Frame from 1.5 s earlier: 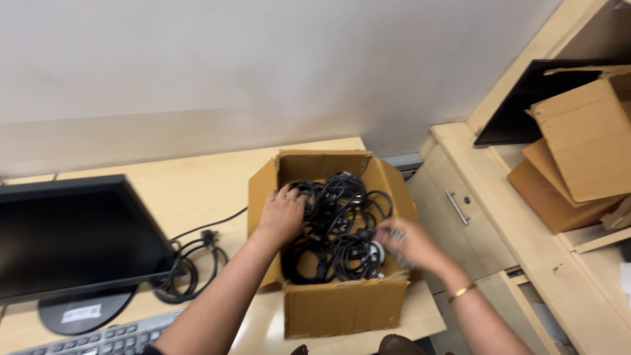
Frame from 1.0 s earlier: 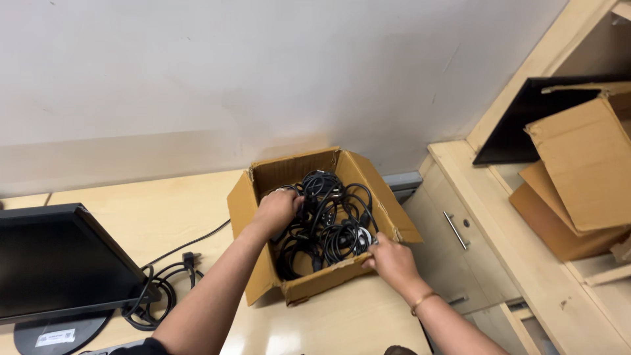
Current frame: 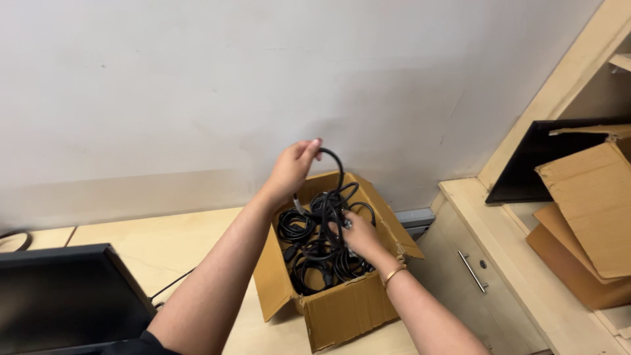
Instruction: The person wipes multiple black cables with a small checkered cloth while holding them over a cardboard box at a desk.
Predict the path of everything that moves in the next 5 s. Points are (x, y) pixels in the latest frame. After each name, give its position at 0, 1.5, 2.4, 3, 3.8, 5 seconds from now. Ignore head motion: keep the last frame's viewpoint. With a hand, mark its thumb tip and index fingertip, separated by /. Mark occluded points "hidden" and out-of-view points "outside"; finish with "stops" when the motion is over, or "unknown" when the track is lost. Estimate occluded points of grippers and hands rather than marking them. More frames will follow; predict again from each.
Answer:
black power cable with three-pin plug: (330, 192) (317, 227) (335, 225) (303, 256) (321, 300) (307, 298)
black-and-white checkered cloth: (346, 223) (397, 251) (410, 238) (382, 222) (320, 233) (313, 268)
left hand: (318, 149)/(318, 163) (285, 190)/(282, 193) (306, 168)/(319, 178) (285, 162)/(299, 176) (324, 250)/(331, 239) (270, 208)/(299, 212)
right hand: (332, 224)/(340, 217) (384, 221)/(381, 231) (393, 213)/(389, 211) (386, 204)/(377, 202) (346, 238)/(336, 212) (334, 256)/(325, 249)

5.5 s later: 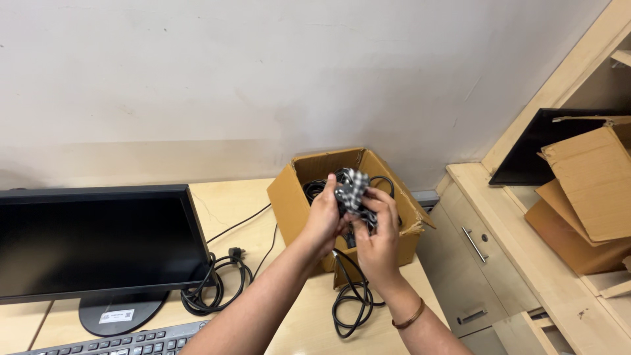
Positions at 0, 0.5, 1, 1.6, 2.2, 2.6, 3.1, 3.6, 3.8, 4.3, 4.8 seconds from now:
black power cable with three-pin plug: (349, 258) (348, 260) (350, 260) (342, 248) (344, 260) (340, 255) (342, 248) (334, 233) (342, 243) (338, 240) (328, 227)
black-and-white checkered cloth: (353, 193) (357, 194) (365, 175) (336, 200) (384, 171) (351, 196) (354, 197) (334, 239) (338, 221) (329, 228) (325, 250)
left hand: (331, 178)/(348, 198) (326, 178)/(342, 194) (353, 164)/(343, 173) (323, 169)/(344, 157) (342, 152)/(338, 148) (334, 153)/(333, 149) (356, 160)/(343, 154) (323, 141)/(313, 155) (333, 149)/(322, 162) (321, 132)/(309, 149) (324, 140)/(310, 150)
right hand: (357, 207)/(363, 192) (369, 210)/(365, 190) (363, 177)/(362, 169) (340, 212)/(340, 184) (383, 188)/(378, 178) (342, 215)/(346, 194) (339, 209)/(338, 194) (335, 233)/(326, 228) (338, 213)/(328, 217) (330, 225)/(321, 229) (332, 245)/(321, 242)

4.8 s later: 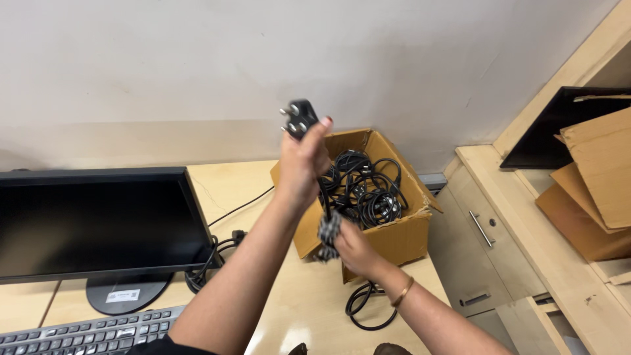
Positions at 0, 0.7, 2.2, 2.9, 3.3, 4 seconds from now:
black power cable with three-pin plug: (331, 215) (339, 226) (354, 239) (352, 241) stops
black-and-white checkered cloth: (328, 237) (386, 235) (380, 215) (384, 229) (374, 225) (394, 233)
left hand: (328, 123)/(313, 134) (274, 133)/(239, 129) (352, 184)/(348, 195) (345, 177)/(328, 203) (360, 182)/(341, 206) (375, 204)/(341, 216)
right hand: (336, 232)/(324, 229) (384, 229)/(378, 232) (383, 209)/(371, 204) (383, 217)/(368, 220) (381, 218)/(364, 221) (401, 227)/(381, 229)

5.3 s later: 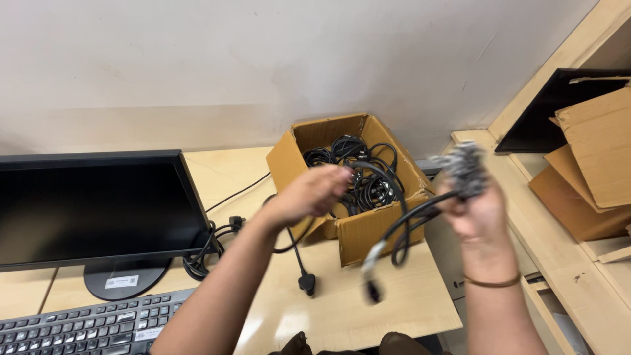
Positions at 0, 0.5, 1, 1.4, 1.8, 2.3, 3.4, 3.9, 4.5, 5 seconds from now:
black power cable with three-pin plug: (350, 217) (315, 197) (307, 231) (317, 218) (307, 227) (297, 209) (339, 248) (343, 237) (343, 263) (352, 245)
black-and-white checkered cloth: (461, 171) (453, 176) (371, 160) (369, 212) (361, 204) (378, 206) (399, 193) (407, 174) (365, 178) (346, 194)
left hand: (344, 174)/(340, 193) (263, 146)/(275, 154) (339, 164)/(343, 177) (336, 151)/(335, 170) (355, 170)/(345, 198) (296, 135)/(290, 152) (359, 195)/(339, 184) (352, 187)/(358, 203) (343, 212)/(349, 202) (355, 205)/(361, 201)
right hand: (471, 168)/(456, 169) (457, 174)/(449, 170) (394, 171)/(384, 151) (379, 208)/(374, 193) (377, 197)/(371, 181) (387, 213)/(383, 197) (402, 180)/(393, 172) (418, 172)/(424, 145) (414, 124)/(403, 120) (365, 215)/(355, 195)

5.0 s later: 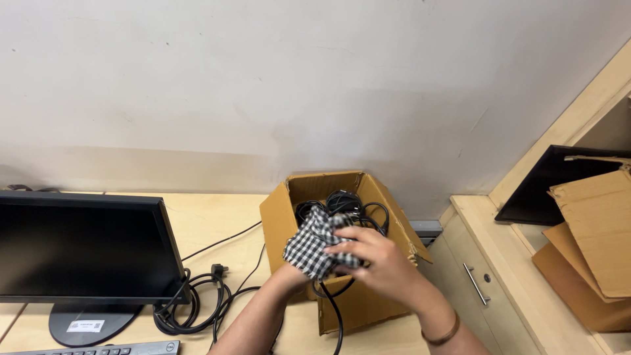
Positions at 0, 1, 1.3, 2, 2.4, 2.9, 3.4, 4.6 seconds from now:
black power cable with three-pin plug: (328, 296) (322, 289) (312, 302) (301, 311) (283, 271) (275, 322) (280, 323) (288, 323)
black-and-white checkered cloth: (321, 244) (333, 264) (339, 243) (333, 248) (357, 274) (343, 268) (347, 270) (349, 255)
left hand: (338, 252)/(345, 247) (318, 222)/(320, 240) (324, 236)/(335, 249) (309, 229)/(302, 250) (247, 191)/(250, 207) (329, 240)/(317, 259) (334, 261)/(333, 245) (340, 256)/(337, 261)
right hand: (340, 267)/(331, 246) (347, 272)/(347, 247) (357, 259)/(352, 235) (352, 251)/(340, 232) (373, 273)/(362, 256) (362, 258)/(356, 252) (360, 268)/(348, 264) (366, 260)/(363, 243)

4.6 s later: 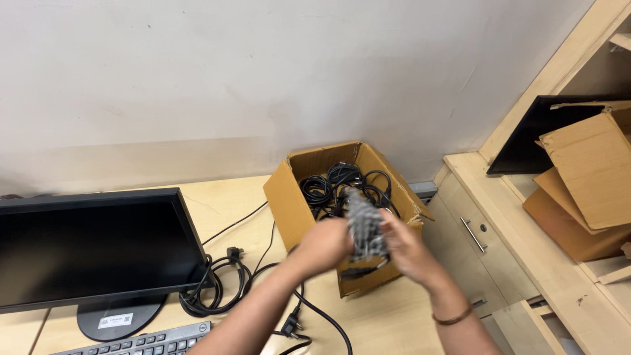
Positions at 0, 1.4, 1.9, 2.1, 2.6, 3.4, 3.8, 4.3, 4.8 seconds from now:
black power cable with three-pin plug: (315, 296) (305, 276) (310, 274) (309, 269) (278, 291) (284, 280) (292, 288) (261, 276) (249, 264)
black-and-white checkered cloth: (366, 227) (372, 235) (366, 229) (367, 244) (381, 258) (328, 305) (322, 311) (291, 313) (297, 314)
left hand: (359, 228)/(355, 234) (335, 184)/(322, 214) (335, 178)/(329, 208) (312, 169)/(306, 197) (276, 181)/(281, 205) (248, 204)/(251, 226) (289, 281)/(292, 276) (265, 315)/(265, 307) (263, 297)/(260, 286)
right hand: (384, 229)/(377, 214) (391, 211)/(384, 238) (388, 214)/(369, 240) (387, 230)/(369, 242) (387, 243)/(373, 246) (319, 291)/(331, 294) (322, 289)/(325, 304) (294, 295)/(288, 299) (298, 300)/(299, 305)

